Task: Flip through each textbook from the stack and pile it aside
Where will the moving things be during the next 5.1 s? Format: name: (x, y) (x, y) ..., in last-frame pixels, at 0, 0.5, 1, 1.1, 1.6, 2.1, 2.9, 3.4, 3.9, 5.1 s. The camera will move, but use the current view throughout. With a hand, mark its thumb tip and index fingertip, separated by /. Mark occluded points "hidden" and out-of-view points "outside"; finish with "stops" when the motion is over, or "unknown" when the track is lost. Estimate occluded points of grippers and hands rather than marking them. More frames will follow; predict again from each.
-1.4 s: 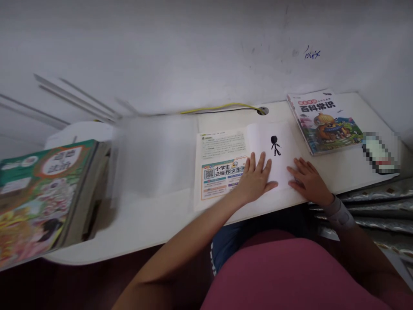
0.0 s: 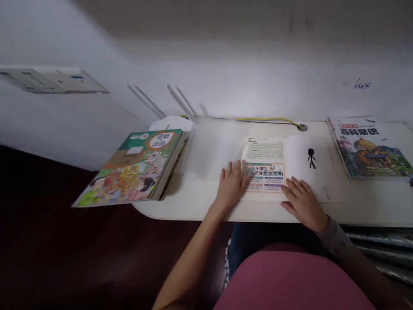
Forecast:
yellow and blue composition book: (286, 167) (284, 166) (312, 151) (316, 156) (310, 168) (309, 167) (309, 168) (309, 168) (314, 168) (298, 165)
left hand: (250, 176)/(241, 163) (239, 168)/(241, 153) (317, 180)/(321, 151) (323, 182)/(327, 158) (296, 190)/(287, 170) (297, 191)/(291, 169) (293, 179)/(284, 163) (300, 179)/(293, 165) (305, 176)/(300, 185) (257, 183)/(253, 170)
right hand: (283, 201)/(281, 187) (272, 202)/(278, 185) (307, 192)/(304, 172) (317, 189)/(317, 169) (336, 190)/(347, 174) (333, 186)/(339, 170) (331, 179)/(338, 163) (323, 186)/(324, 162) (307, 193)/(316, 165) (263, 191)/(260, 178)

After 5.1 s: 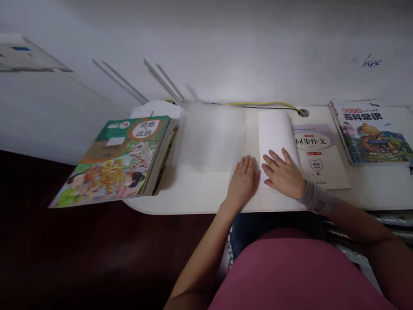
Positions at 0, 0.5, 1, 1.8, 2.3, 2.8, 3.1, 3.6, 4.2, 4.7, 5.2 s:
yellow and blue composition book: (301, 153) (297, 154) (298, 157) (297, 157) (297, 157) (297, 157) (297, 157) (295, 157) stops
left hand: (257, 173)/(253, 160) (261, 175)/(255, 162) (265, 176)/(254, 161) (263, 177)/(257, 160) (262, 177)/(260, 163) (260, 176)/(260, 163) (259, 176)/(260, 165) (296, 190)/(288, 166) (294, 191)/(285, 167) (290, 191)/(280, 168) (292, 193)/(285, 168)
right hand: (265, 181)/(260, 168) (268, 131)/(271, 109) (271, 136)/(272, 123) (269, 136)/(271, 126) (269, 138)/(271, 129) (268, 135)/(270, 128) (271, 137)/(272, 123) (278, 154)/(275, 138) (278, 158)/(274, 142) (277, 157)/(274, 141) (275, 157)/(274, 142)

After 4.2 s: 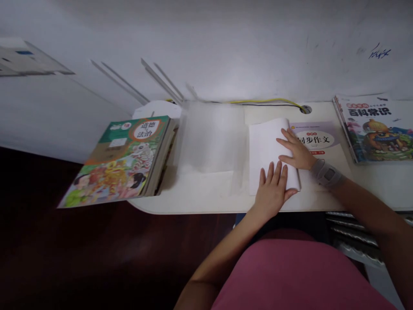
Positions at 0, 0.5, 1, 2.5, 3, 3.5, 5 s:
left hand: (296, 191)/(286, 167) (291, 191)/(282, 167) (293, 193)/(286, 167) (281, 184)/(274, 165) (254, 188)/(240, 170) (258, 194)/(242, 173) (238, 176)/(234, 177)
right hand: (280, 157)/(275, 140) (278, 156)/(275, 139) (277, 156)/(275, 140) (269, 155)/(273, 145) (239, 181)/(233, 163) (239, 170)/(232, 150) (239, 136)/(233, 126)

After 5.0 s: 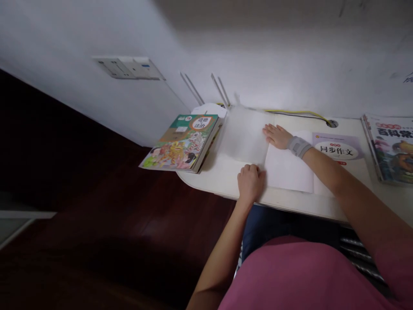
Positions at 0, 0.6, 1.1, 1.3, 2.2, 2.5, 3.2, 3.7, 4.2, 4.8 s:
yellow and blue composition book: (313, 163) (321, 161) (339, 162) (333, 165) (329, 165) (328, 166) (333, 165) (332, 166) (334, 166) (341, 165)
left hand: (262, 172)/(258, 171) (280, 159)/(272, 140) (370, 194)/(380, 176) (366, 202)/(373, 185) (361, 242)/(368, 206) (363, 242)/(370, 205) (350, 191)/(350, 168) (330, 142)/(322, 131) (310, 189)/(306, 171) (320, 180)/(317, 168)
right hand: (267, 138)/(263, 130) (286, 116)/(283, 117) (360, 146)/(348, 143) (358, 157)/(348, 152) (325, 151)/(321, 140) (327, 138)/(327, 129) (343, 194)/(341, 177) (343, 193)/(341, 176) (352, 191)/(350, 176) (358, 193)/(362, 175)

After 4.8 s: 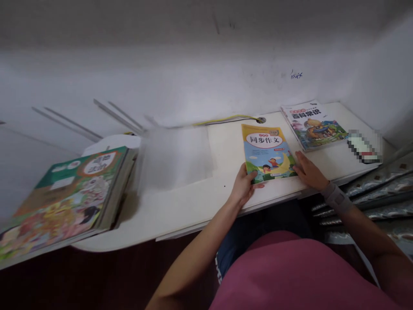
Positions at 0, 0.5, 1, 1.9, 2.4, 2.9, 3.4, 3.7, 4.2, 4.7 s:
yellow and blue composition book: (269, 152) (302, 134) (311, 120) stops
clear plastic book cover: (175, 158) (175, 158) (175, 158) (175, 158) (175, 158) (173, 162) (173, 159) (211, 125) (245, 167) (246, 167)
left hand: (259, 172)/(255, 163) (293, 151)/(289, 142) (309, 135)/(310, 128) (303, 134)/(301, 133) (226, 154)/(224, 143) (196, 166)/(195, 167) (206, 155)/(202, 142) (195, 158)/(193, 144) (203, 194)/(204, 184) (204, 189)/(206, 183)
right hand: (294, 169)/(293, 154) (335, 149)/(333, 144) (338, 128)/(338, 123) (333, 125)/(340, 125) (264, 158)/(263, 144) (257, 166)/(256, 153) (238, 175)/(241, 151) (259, 157)/(256, 142) (285, 181)/(277, 174) (279, 183)/(277, 176)

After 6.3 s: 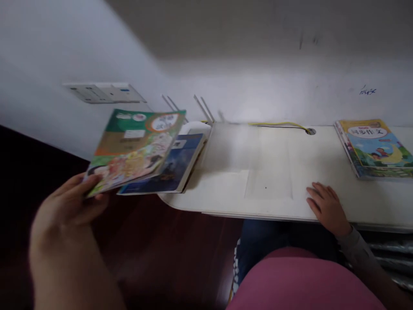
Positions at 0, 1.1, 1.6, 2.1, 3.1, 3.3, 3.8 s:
green illustrated textbook: (136, 148) (313, 162) (312, 163) (311, 164) (260, 169) stops
clear plastic book cover: (284, 175) (280, 171) (273, 171) (266, 172) (258, 176) stops
left hand: (101, 179)/(94, 175) (296, 193)/(287, 179) (280, 181)/(269, 168) (241, 174)/(239, 161) (235, 189)/(244, 175) (234, 192)/(238, 179) (237, 188)/(233, 179)
right hand: (310, 200)/(307, 190) (318, 183)/(321, 171) unknown

